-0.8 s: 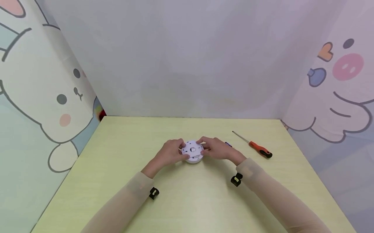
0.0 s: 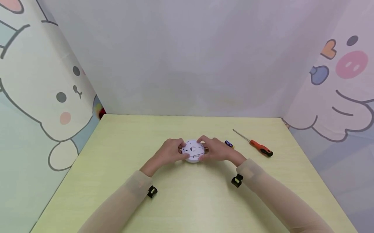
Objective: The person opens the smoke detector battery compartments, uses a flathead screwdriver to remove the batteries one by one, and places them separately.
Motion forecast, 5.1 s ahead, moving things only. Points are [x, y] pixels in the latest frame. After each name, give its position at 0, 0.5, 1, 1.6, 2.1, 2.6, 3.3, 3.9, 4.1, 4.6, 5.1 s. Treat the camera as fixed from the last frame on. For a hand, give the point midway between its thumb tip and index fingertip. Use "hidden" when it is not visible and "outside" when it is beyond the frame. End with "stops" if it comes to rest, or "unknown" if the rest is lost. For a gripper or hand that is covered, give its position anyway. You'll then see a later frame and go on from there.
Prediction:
left hand: [187, 154] [187, 153] [187, 152] [187, 153] [186, 152] [183, 152] [184, 155] [186, 156] [186, 156] [186, 150] [186, 146]
right hand: [199, 152] [199, 152] [199, 153] [199, 153] [198, 153] [203, 152] [203, 156] [202, 157] [202, 157] [202, 151] [201, 144]

